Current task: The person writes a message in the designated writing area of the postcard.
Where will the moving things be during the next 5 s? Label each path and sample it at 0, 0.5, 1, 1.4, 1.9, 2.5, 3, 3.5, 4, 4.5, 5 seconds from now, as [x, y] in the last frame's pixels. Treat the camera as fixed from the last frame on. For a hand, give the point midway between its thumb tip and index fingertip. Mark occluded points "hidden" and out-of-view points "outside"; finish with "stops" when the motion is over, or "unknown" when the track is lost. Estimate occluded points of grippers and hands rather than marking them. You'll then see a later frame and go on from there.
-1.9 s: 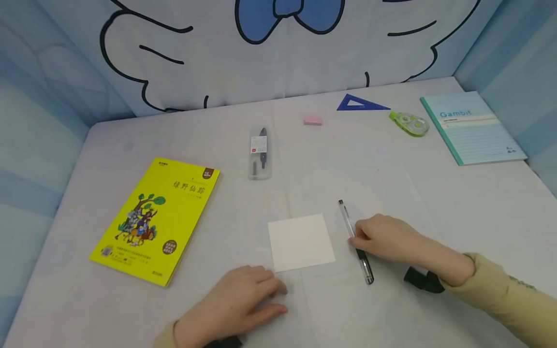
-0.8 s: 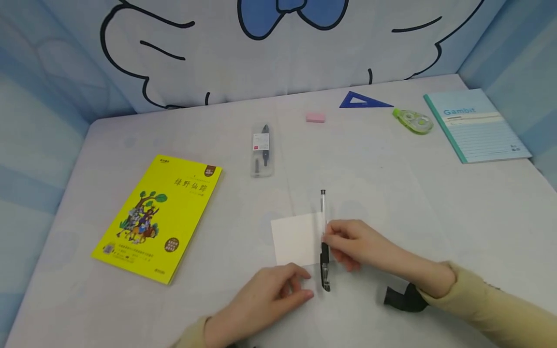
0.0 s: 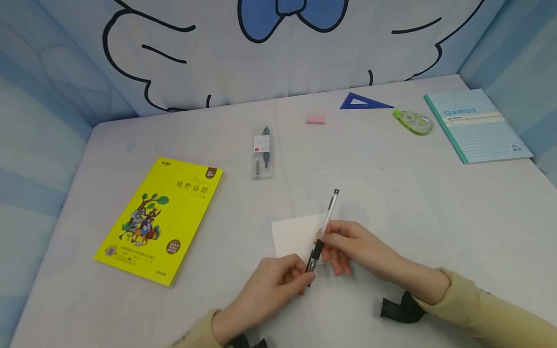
clear gel pen with black grip: [323, 233] [326, 233] [342, 215] [349, 214] [353, 214] [354, 215] [358, 213] [357, 212] [358, 213] [340, 216] [333, 215]
clear pen cap with black clip: [311, 272] [311, 272] [297, 261] [265, 238] [250, 233] [248, 232] [243, 233] stops
left hand: [313, 279] [314, 280] [299, 271] [270, 248] [254, 242] [251, 245] [256, 248] [282, 252] [284, 251] [290, 254] [290, 254]
right hand: [320, 243] [319, 247] [331, 226] [338, 225] [343, 223] [343, 225] [344, 224] [342, 225] [335, 226] [314, 224] [304, 224]

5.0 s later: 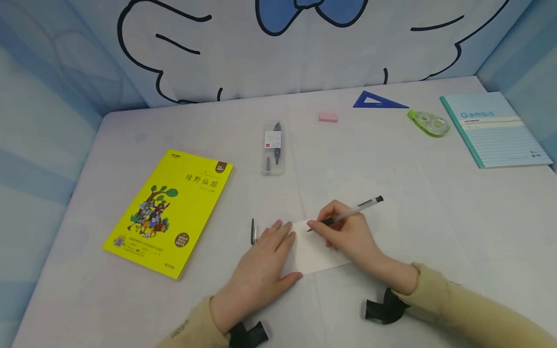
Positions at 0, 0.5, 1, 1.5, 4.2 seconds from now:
clear gel pen with black grip: [346, 215] [344, 217] [340, 222] stops

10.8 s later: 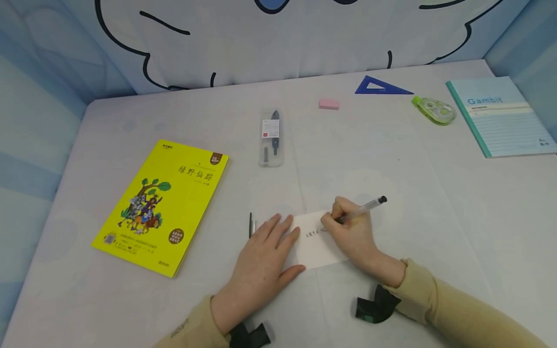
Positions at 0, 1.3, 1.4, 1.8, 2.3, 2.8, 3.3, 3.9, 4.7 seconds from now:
clear gel pen with black grip: [353, 215] [352, 214] [351, 214] [351, 213] [362, 209] [359, 210] [358, 212] [359, 212] [364, 210]

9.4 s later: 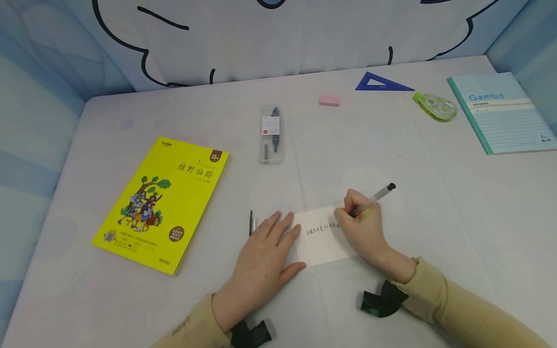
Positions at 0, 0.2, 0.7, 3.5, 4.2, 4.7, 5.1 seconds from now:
clear gel pen with black grip: [367, 204] [376, 200] [349, 217] [347, 226] stops
right hand: [350, 213] [351, 209] [322, 222] [324, 228] stops

